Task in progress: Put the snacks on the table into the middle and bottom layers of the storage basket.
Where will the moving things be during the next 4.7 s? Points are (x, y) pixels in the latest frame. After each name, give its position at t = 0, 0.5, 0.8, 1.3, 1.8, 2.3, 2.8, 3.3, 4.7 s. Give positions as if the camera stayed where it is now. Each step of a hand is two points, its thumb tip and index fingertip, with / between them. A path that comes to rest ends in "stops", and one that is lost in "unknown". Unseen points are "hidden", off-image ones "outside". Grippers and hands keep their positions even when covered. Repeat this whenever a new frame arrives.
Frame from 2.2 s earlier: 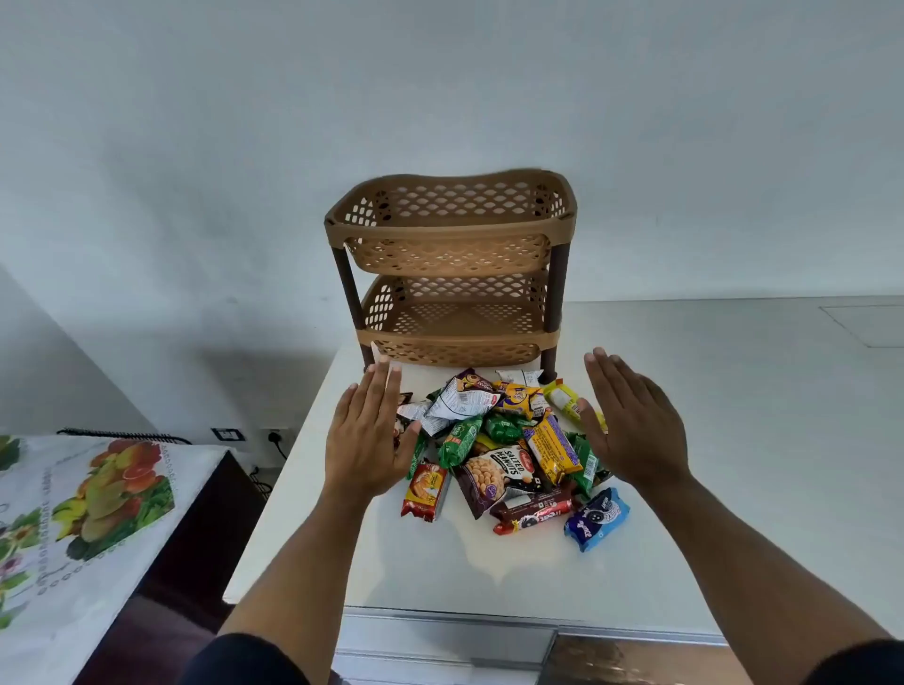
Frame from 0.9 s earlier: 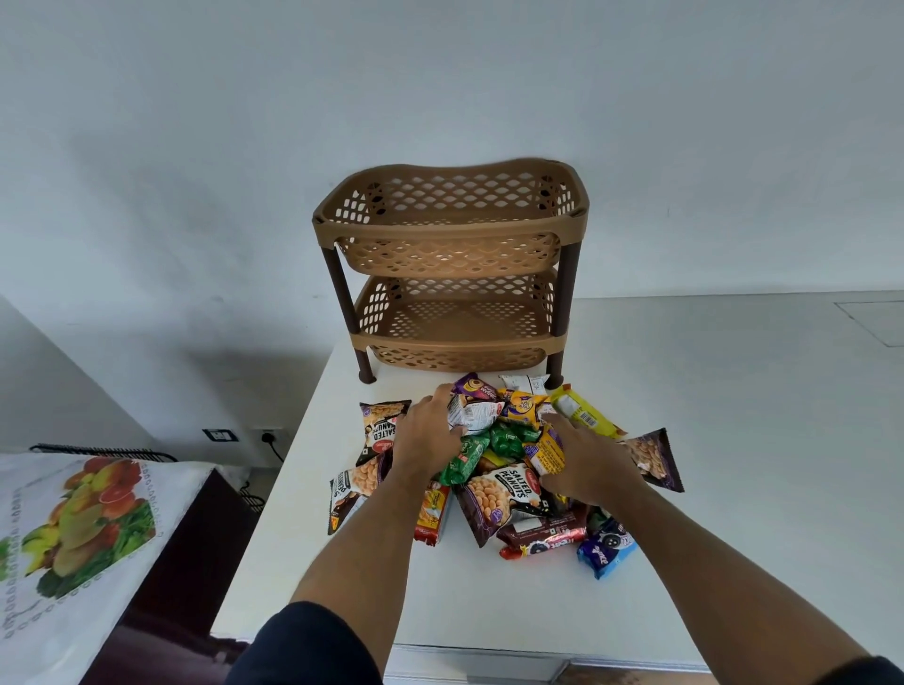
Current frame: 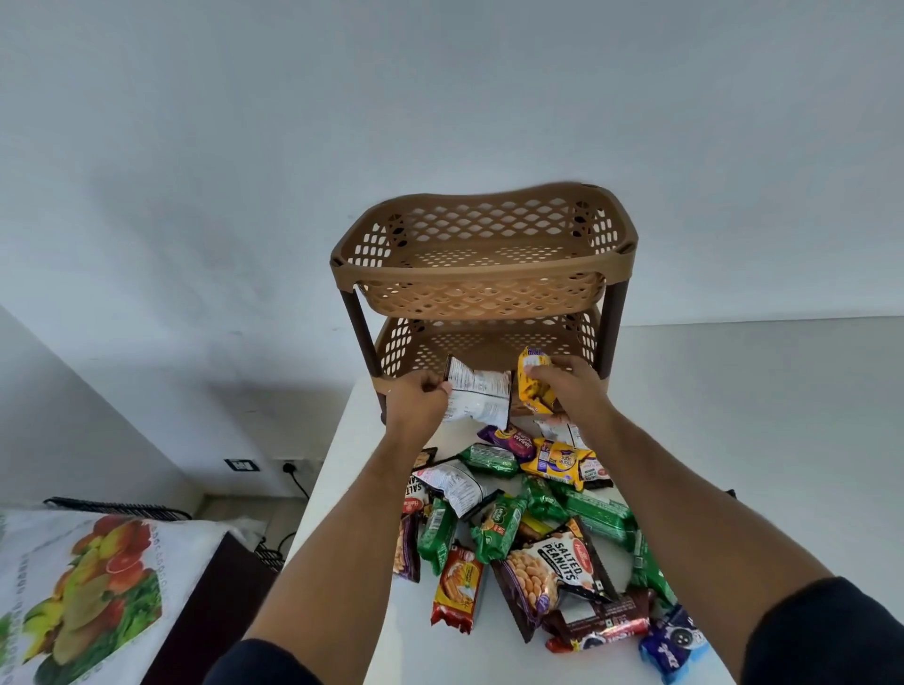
salted peanuts packet: (477, 394) (478, 358) (484, 354) (488, 364) stops
green biscuit packet: (489, 459) (489, 459) (489, 459) (505, 462) (508, 470) (495, 387) (443, 369) (435, 336) (430, 339)
yellow and purple biscuit packet: (557, 460) (557, 460) (557, 460) (548, 456) (552, 457) (541, 376) (553, 357) (564, 336) (564, 336)
salted peanuts packet: (452, 484) (452, 484) (452, 484) (452, 484) (452, 484) (452, 484) (452, 484) (452, 484) (463, 500)
left hand: (445, 384)/(445, 392) (462, 362)/(461, 364) (481, 374)/(488, 372) (501, 477)/(503, 446) (497, 486)/(495, 447) (499, 393)/(483, 380) (446, 347)/(432, 355) (446, 347)/(451, 351) (462, 508)/(472, 475)
right hand: (528, 367)/(547, 361) (540, 366)/(555, 362) (555, 418)/(554, 406) (547, 479)/(556, 436) (549, 482)/(558, 437) (535, 380)/(553, 370) (568, 335)/(560, 356) (556, 369)/(556, 367) (544, 509)/(539, 476)

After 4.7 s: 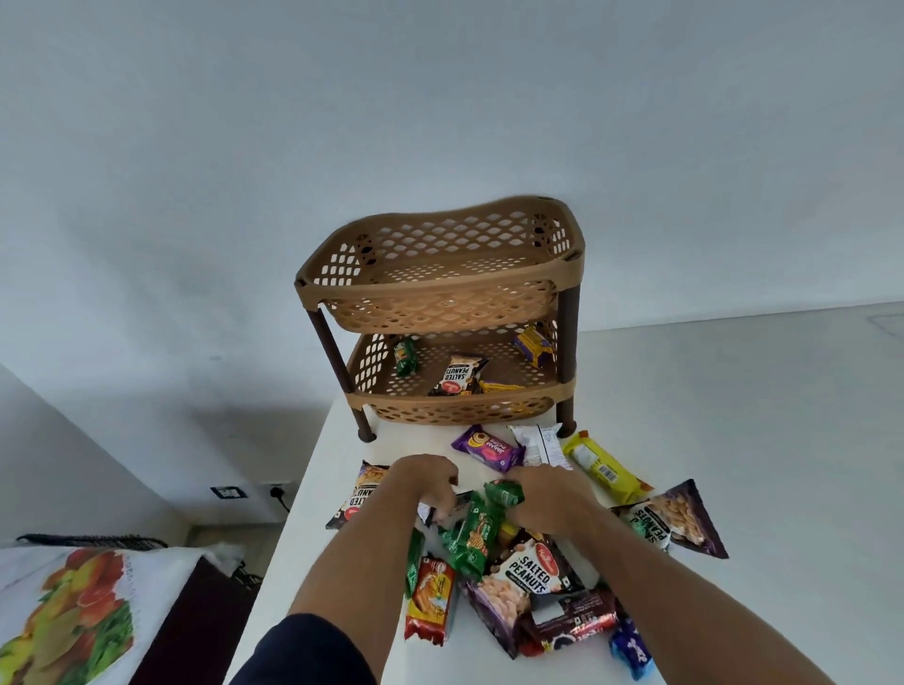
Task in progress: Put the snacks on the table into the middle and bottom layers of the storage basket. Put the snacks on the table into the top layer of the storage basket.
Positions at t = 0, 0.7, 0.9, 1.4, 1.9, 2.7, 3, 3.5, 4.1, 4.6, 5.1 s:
salted peanuts packet: (431, 508) (420, 377) (411, 365) (426, 362) (412, 370) stops
green biscuit packet: (504, 493) (509, 364) (517, 353) (500, 357) stops
salted peanuts packet: (371, 482) (371, 482) (371, 482) (371, 482) (371, 482) (379, 486) (396, 457) (412, 272) (376, 231) (395, 271) (411, 306)
purple biscuit packet: (487, 448) (487, 448) (487, 448) (487, 448) (487, 448) (477, 444) (475, 441) (411, 428) (451, 231) (482, 241) (482, 279)
left hand: (434, 517)/(445, 484) (409, 386)/(423, 376) (398, 368)/(408, 354) (412, 346)/(415, 345) (393, 377)/(393, 378) (383, 509)/(379, 468) (397, 472)/(404, 427) (406, 305)/(414, 242) (378, 243)/(366, 209) (402, 272)/(392, 262) (427, 390)/(412, 379)
right hand: (512, 512)/(509, 481) (522, 354)/(519, 363) (524, 345)/(525, 352) (522, 374)/(521, 362) (495, 416)/(494, 414) (482, 470)/(481, 434) (468, 474)/(470, 460) (437, 455)/(410, 446) (450, 274)/(427, 224) (476, 220)/(511, 208) (476, 333)/(470, 302)

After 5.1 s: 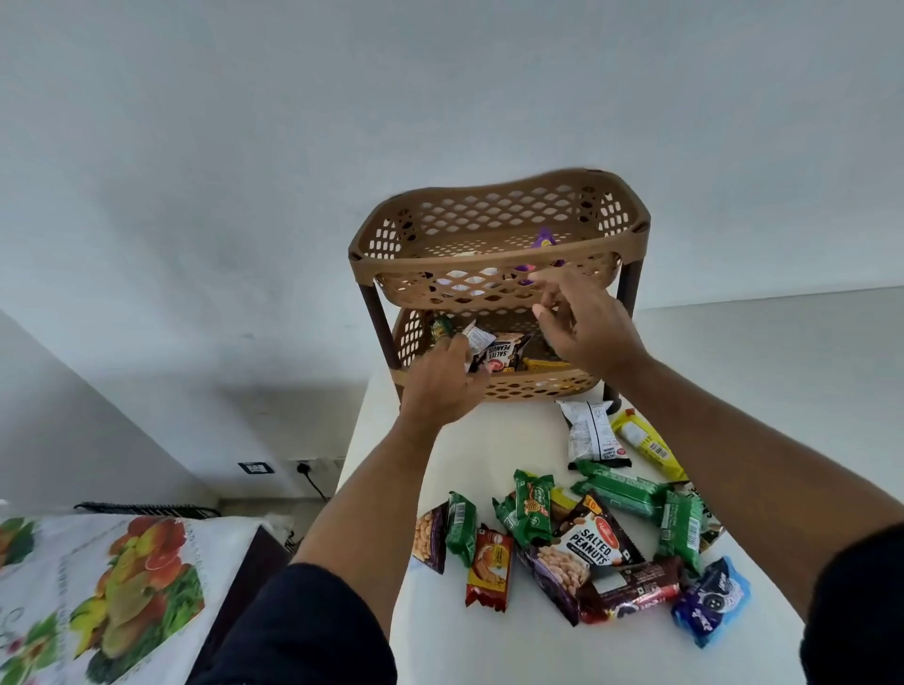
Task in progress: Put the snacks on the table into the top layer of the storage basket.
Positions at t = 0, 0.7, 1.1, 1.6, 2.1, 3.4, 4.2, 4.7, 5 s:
green biscuit packet: (533, 507) (528, 525) (527, 517) (526, 491) (521, 458) (494, 367) (469, 200) (486, 232) (488, 238)
red Treat biscuit packet: (631, 590) (631, 590) (631, 590) (599, 571) (578, 538) (558, 360) (591, 180) (573, 218) (565, 239)
left hand: (486, 365)/(468, 355) (568, 537)/(539, 477) (561, 532)/(540, 472) (528, 511)/(532, 454) (516, 478)/(518, 430) (512, 339)/(526, 352) (459, 156)/(453, 160) (475, 230)/(476, 208) (479, 236)/(473, 203)
right hand: (543, 307)/(538, 275) (604, 583)/(547, 490) (601, 558)/(547, 492) (609, 584)/(554, 540) (577, 551)/(532, 497) (551, 335)/(545, 294) (624, 148)/(635, 166) (608, 194)/(605, 189) (610, 202)/(610, 181)

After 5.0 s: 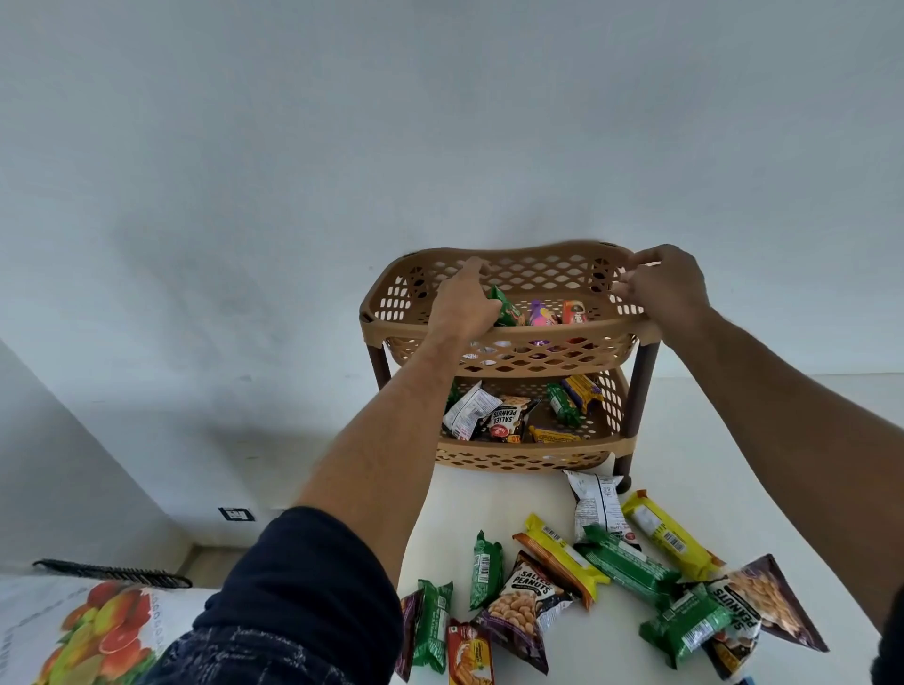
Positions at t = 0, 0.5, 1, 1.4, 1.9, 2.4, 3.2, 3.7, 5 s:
green biscuit packet: (501, 306) (492, 313) (480, 321) stops
green biscuit packet: (486, 571) (486, 571) (486, 571) (495, 589) (503, 502) (495, 312) (454, 287) hidden (423, 344)
long yellow and orange biscuit packet: (562, 558) (562, 558) (562, 558) (550, 553) (548, 536) (534, 415) (596, 291) (563, 311) (563, 311)
left hand: (493, 306)/(488, 273) (495, 308)/(492, 297) (490, 521)/(468, 470) (494, 582)/(496, 524) (509, 502)/(490, 453) (506, 316)/(464, 263) (462, 299)/(436, 280) (443, 310)/(440, 278) (430, 646)/(399, 593)
right hand: (628, 283)/(627, 262) (617, 305)/(622, 321) (572, 533)/(578, 500) (559, 585)/(560, 534) (556, 539)/(557, 516) (559, 422)/(560, 390) (584, 287)/(610, 254) (597, 286)/(585, 240) outside/(454, 640)

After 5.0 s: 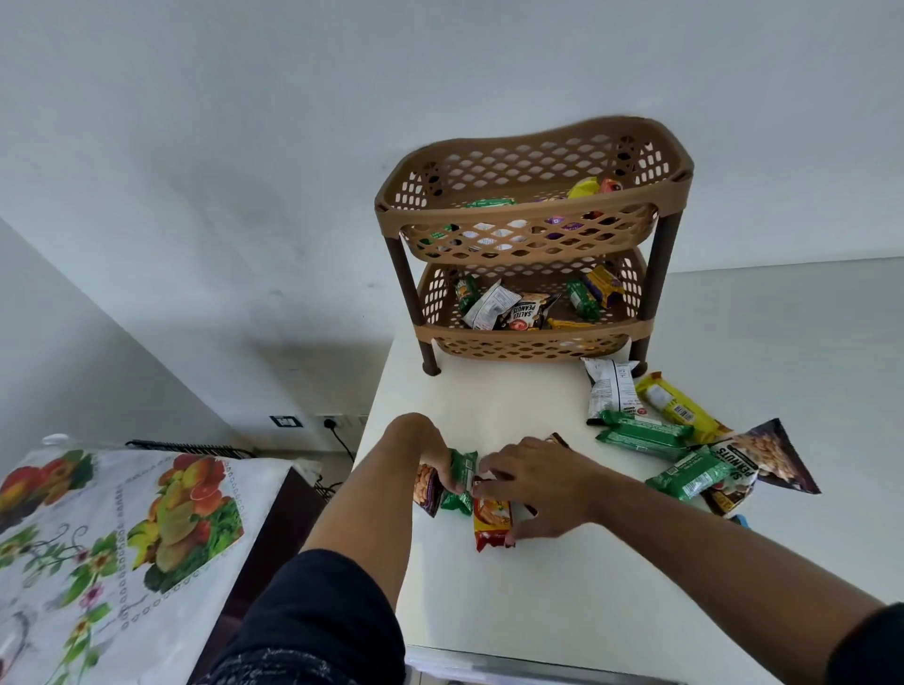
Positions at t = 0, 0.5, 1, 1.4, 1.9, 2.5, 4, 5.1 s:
green biscuit packet: (459, 480) (466, 467) (475, 472) (478, 421) (485, 245) (456, 104) (491, 194) (491, 194)
salted peanuts packet: (427, 487) (434, 482) (446, 470) (440, 434) (449, 284) (461, 151) (450, 184) (450, 184)
red and orange biscuit packet: (492, 516) (490, 510) (498, 486) (504, 467) (560, 242) (588, 155) (523, 200) (523, 200)
long green biscuit packet: (644, 435) (644, 435) (644, 435) (644, 435) (644, 435) (644, 435) (644, 435) (621, 434)
left hand: (457, 493)/(429, 459) (473, 472)/(451, 465) (486, 472)/(466, 463) (488, 427)/(466, 426) (480, 247)/(497, 252) (467, 102)/(461, 124) (569, 296)/(556, 284) (561, 469)/(556, 437)
right hand: (509, 537)/(477, 487) (506, 527)/(484, 485) (519, 503)/(491, 482) (509, 469)/(491, 443) (581, 211)/(587, 188) (601, 137)/(620, 126) (601, 328)/(599, 309) (602, 433)/(587, 384)

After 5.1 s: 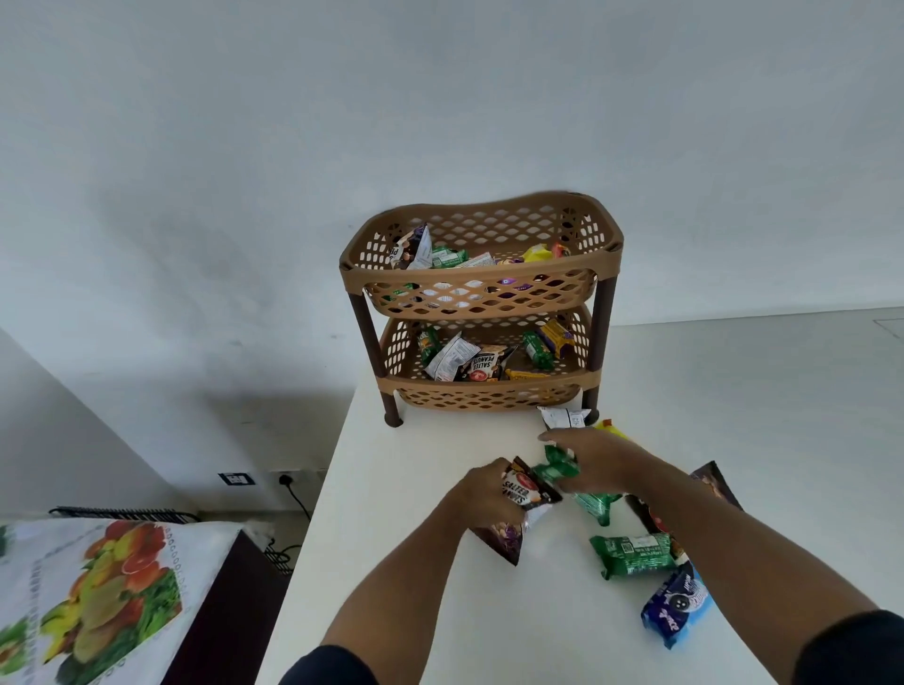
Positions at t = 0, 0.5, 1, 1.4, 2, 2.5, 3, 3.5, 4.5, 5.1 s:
salted peanuts packet: (516, 503) (488, 393) (458, 214) (443, 204) (457, 247) (441, 249) stops
long green biscuit packet: (576, 482) (538, 379) (525, 230) (544, 210) (498, 242) stops
white-backed snack packet: (564, 418) (564, 418) (564, 418) (564, 418) (564, 418) (564, 418) (573, 439) (552, 434) (521, 448) (521, 448)
long yellow and orange biscuit packet: (612, 429) (612, 429) (612, 429) (612, 429) (612, 429) (612, 429) (612, 429) (612, 429) (603, 440) (604, 458)
green biscuit packet: (634, 554) (634, 554) (634, 554) (634, 554) (634, 554) (634, 554) (634, 554) (634, 554) (650, 546) (596, 470)
left hand: (521, 520)/(515, 487) (496, 400)/(491, 400) (455, 204)/(454, 223) (451, 199)/(438, 199) (439, 226)/(436, 219) (552, 376)/(546, 359) (568, 475)/(574, 416) (576, 459)/(558, 451) (680, 594)/(668, 520) (591, 503)/(600, 469)
right hand: (558, 482)/(543, 433) (537, 380)/(531, 335) (526, 222)/(542, 188) (527, 199)/(554, 176) (547, 199)/(543, 185) (564, 304)/(575, 309) (604, 556)/(583, 510) (614, 559)/(579, 497) (606, 439)/(609, 446) (615, 444)/(627, 452)

